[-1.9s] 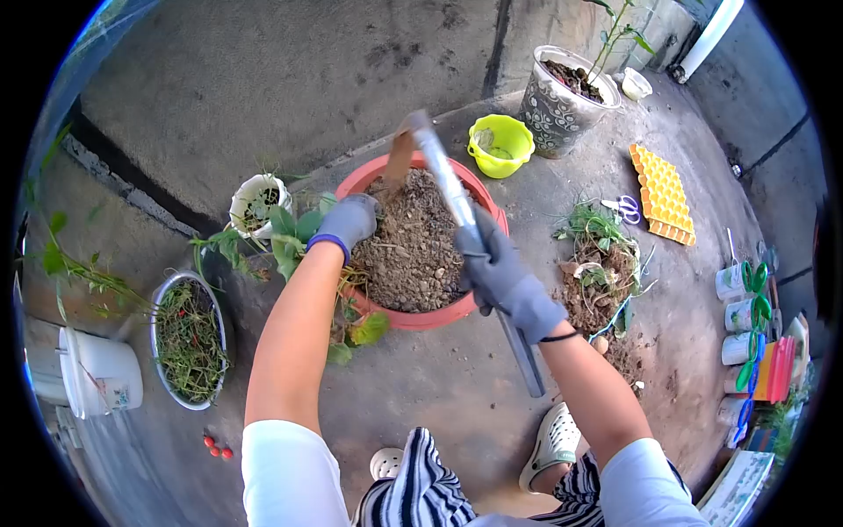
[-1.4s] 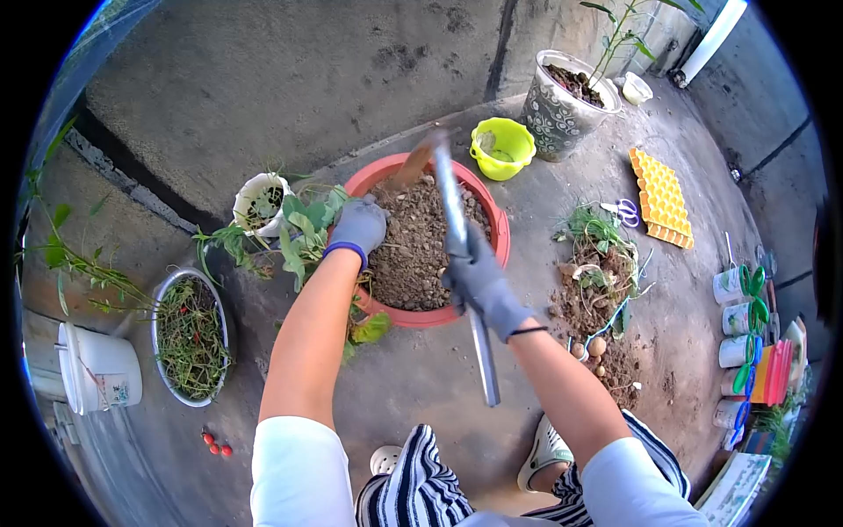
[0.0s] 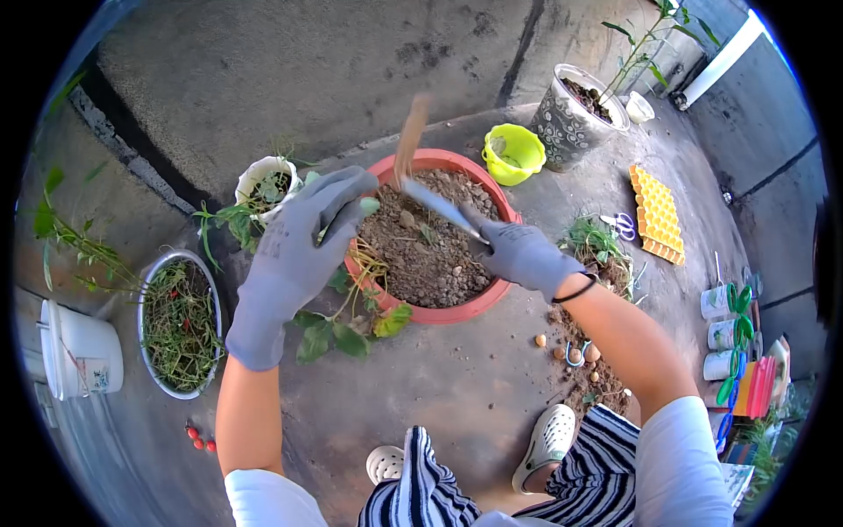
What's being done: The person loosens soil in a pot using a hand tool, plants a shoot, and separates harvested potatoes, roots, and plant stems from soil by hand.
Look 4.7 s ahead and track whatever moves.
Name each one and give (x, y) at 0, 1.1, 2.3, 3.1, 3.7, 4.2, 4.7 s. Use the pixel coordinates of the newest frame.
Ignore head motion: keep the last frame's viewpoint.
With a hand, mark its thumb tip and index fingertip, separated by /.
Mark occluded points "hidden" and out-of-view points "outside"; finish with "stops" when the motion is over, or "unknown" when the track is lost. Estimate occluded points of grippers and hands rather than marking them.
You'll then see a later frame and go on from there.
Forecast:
metal hand hoe: (445, 211) (648, 400) (662, 385) stops
thin leafy shoot: hidden (644, 292) (606, 288) (613, 290) (723, 320) (651, 339) (646, 356)
left hand: (357, 215)/(369, 182) (570, 368)/(576, 351) (608, 383)/(609, 369) (602, 379)/(603, 365) (635, 361)/(638, 347) (642, 330)/(633, 324) (633, 357)/(624, 346)
right hand: (478, 250)/(466, 210) (626, 408)/(632, 405) (599, 309)/(595, 297) (606, 307)/(608, 299) (734, 321)/(732, 306) (650, 331)/(642, 321) (648, 350)/(642, 343)

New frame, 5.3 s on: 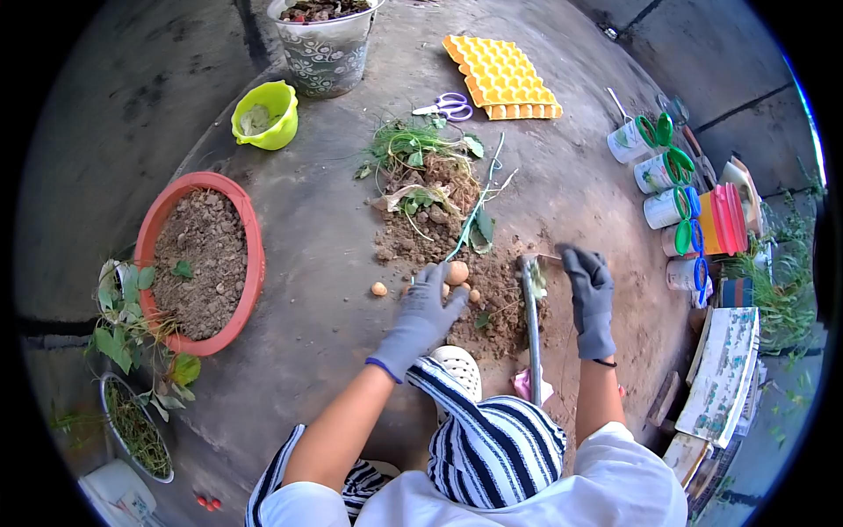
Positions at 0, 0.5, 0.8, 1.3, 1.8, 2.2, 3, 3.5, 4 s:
thin leafy shoot: (543, 261) (520, 183) (435, 219) (399, 236) (395, 229) (411, 248) (423, 246) (400, 248) (410, 253)
left hand: (471, 296)/(448, 264) (536, 311)/(523, 279) (426, 230)/(448, 224) (434, 253)/(444, 237) (415, 236)/(419, 226) (444, 262)/(446, 258) (470, 280)/(443, 277) (445, 288)/(432, 279) (438, 302)/(430, 268)
right hand: (565, 258)/(562, 246) (558, 188)/(545, 166) (506, 241)/(480, 222) (447, 265)/(449, 225) (457, 278)/(459, 237) (450, 287)/(452, 241) (487, 260)/(483, 218) (549, 269)/(555, 241) (452, 289)/(447, 257)

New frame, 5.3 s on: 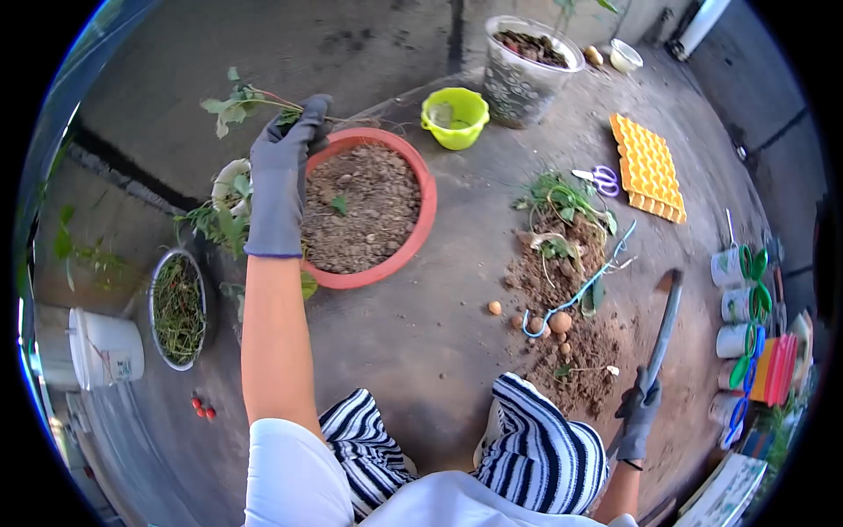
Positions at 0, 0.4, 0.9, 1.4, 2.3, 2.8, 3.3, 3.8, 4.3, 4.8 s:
metal hand hoe: (659, 349) (434, 160) (362, 173) (360, 197) (379, 228) (393, 231) (390, 240) (426, 200) (413, 205) (387, 200)
thin leafy shoot: (279, 105) (197, 145) (189, 149) (196, 147) (287, 134) (313, 157) (349, 135) (359, 153) (344, 155) (342, 165)
left hand: (319, 109)/(319, 105) (224, 129)/(224, 135) (210, 132)/(214, 138) (218, 129)/(220, 127) (312, 128)/(308, 127) (342, 142)/(332, 151) (362, 147)/(354, 148) (366, 169)/(357, 168) (361, 173)/(351, 170) (362, 173)/(351, 173)
right hand: (637, 377)/(639, 373) (468, 222)/(454, 221) (390, 206)/(391, 206) (390, 234)/(391, 235) (397, 242)/(402, 263) (408, 245)/(404, 273) (407, 281)/(409, 295) (458, 274)/(454, 293) (444, 238)/(448, 270) (416, 224)/(419, 239)

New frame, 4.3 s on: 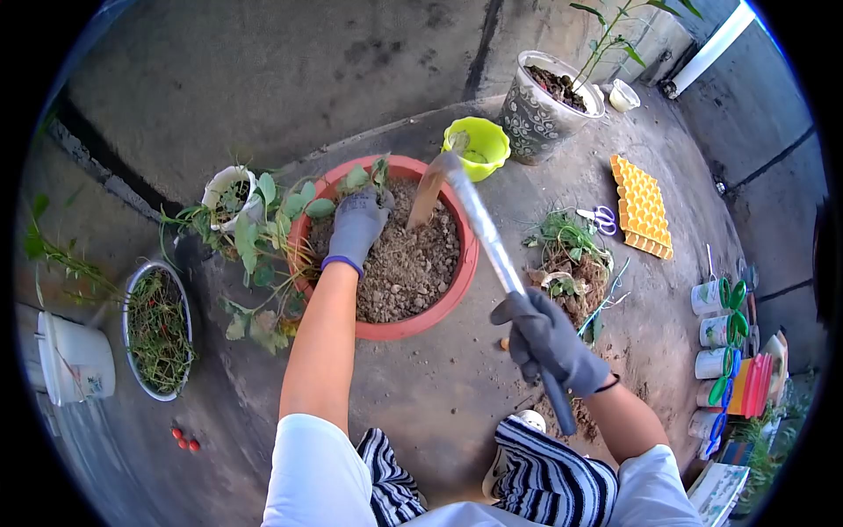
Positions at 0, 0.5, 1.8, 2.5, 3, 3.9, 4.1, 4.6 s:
metal hand hoe: (498, 261) (461, 249) (577, 293) (634, 400) stops
small green sprig: hidden hidden (572, 289) (572, 289) (572, 289) (616, 305) (620, 310) (564, 309)
left hand: (388, 202)/(374, 196) (392, 202)/(375, 200) (379, 159)/(370, 111) (554, 319)/(539, 320) (538, 349)/(520, 348) (556, 361)/(542, 355) (560, 358)/(549, 350) (539, 374)/(530, 368)
right hand: (513, 292)/(505, 320) (474, 272)/(469, 286) (574, 354)/(566, 337) (603, 346)/(618, 331) (634, 291)/(630, 291) (608, 322)/(604, 320) (618, 326)/(607, 324) (588, 266)/(591, 248)

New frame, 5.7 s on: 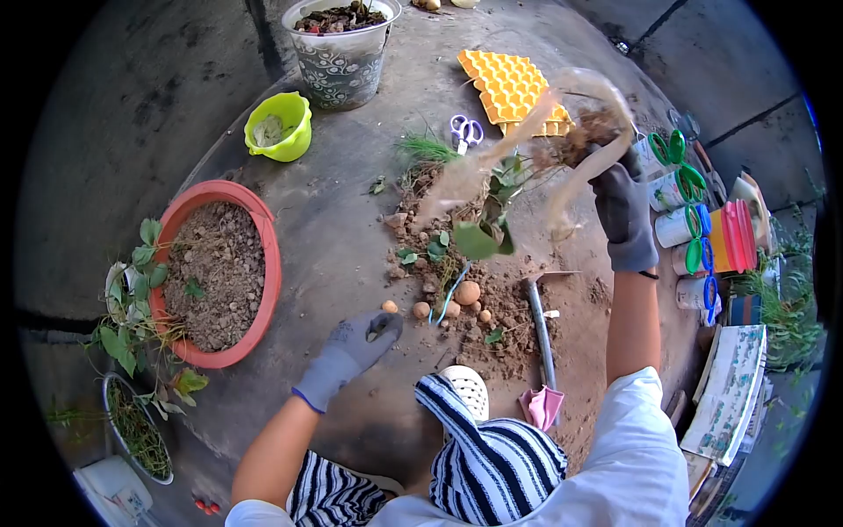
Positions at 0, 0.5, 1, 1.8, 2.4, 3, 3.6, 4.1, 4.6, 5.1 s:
leafy plant with root clump: (540, 165) (499, 294) (538, 280) (677, 288) (676, 256) (545, 288) (635, 254) (598, 252) (614, 282) (606, 278)
dirty plastic strip: (540, 112) (468, 195) (421, 264) (422, 251) stops
left hand: (397, 333)/(393, 320) (504, 250)/(440, 166) (420, 275)/(411, 248) (505, 342)/(507, 329) (494, 389)/(506, 355) (517, 271)/(528, 264) (516, 313)/(515, 301) (562, 316)/(557, 305) (504, 292)/(505, 305) (507, 286)/(503, 299)
right hand: (597, 158)/(597, 133) (510, 262)/(512, 230) (573, 270)/(572, 254) (766, 235)/(762, 253) (736, 244)/(729, 227) (618, 285)/(603, 281) (676, 239)/(670, 221) (625, 224)/(626, 198) (647, 225)/(648, 204) (636, 233)/(642, 209)

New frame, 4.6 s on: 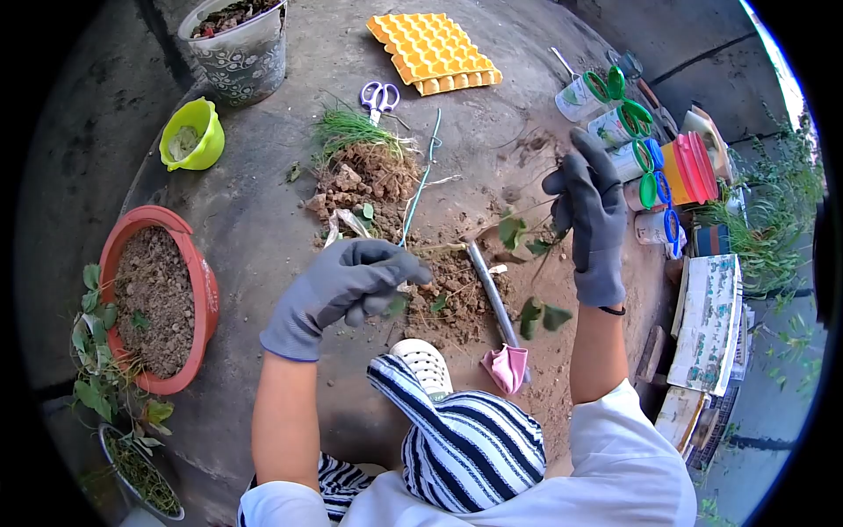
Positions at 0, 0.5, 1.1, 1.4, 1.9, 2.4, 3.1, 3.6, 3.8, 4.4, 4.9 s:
metal hand hoe: (491, 292) (491, 292) (491, 292) (491, 292) (491, 292) (491, 292) (491, 292) (491, 292) (491, 292) (510, 278) (233, 290)
leafy plant with root clump: (547, 231) (540, 226) (594, 223) (471, 248) (404, 260) (400, 261) (406, 266) (410, 266) (417, 264) (175, 220) hidden
left hand: (406, 264)/(416, 276) (408, 257)/(411, 270) (442, 259)/(441, 219) (505, 324)/(482, 283) (420, 275)/(425, 263) (418, 272)/(428, 268) (412, 282)/(420, 272) (420, 276)/(432, 268) (425, 278)/(436, 266) (216, 251)/(213, 211) (58, 380)/(44, 347)
right hand: (574, 161)/(574, 138) (565, 172)/(570, 145) (649, 178)/(634, 166) (539, 246)/(527, 205) (459, 266)/(438, 237) (464, 239)/(461, 238) (465, 255)/(447, 275) (471, 262)/(457, 269) (486, 262)/(471, 254) (515, 296)/(521, 282) (299, 326)/(272, 272)

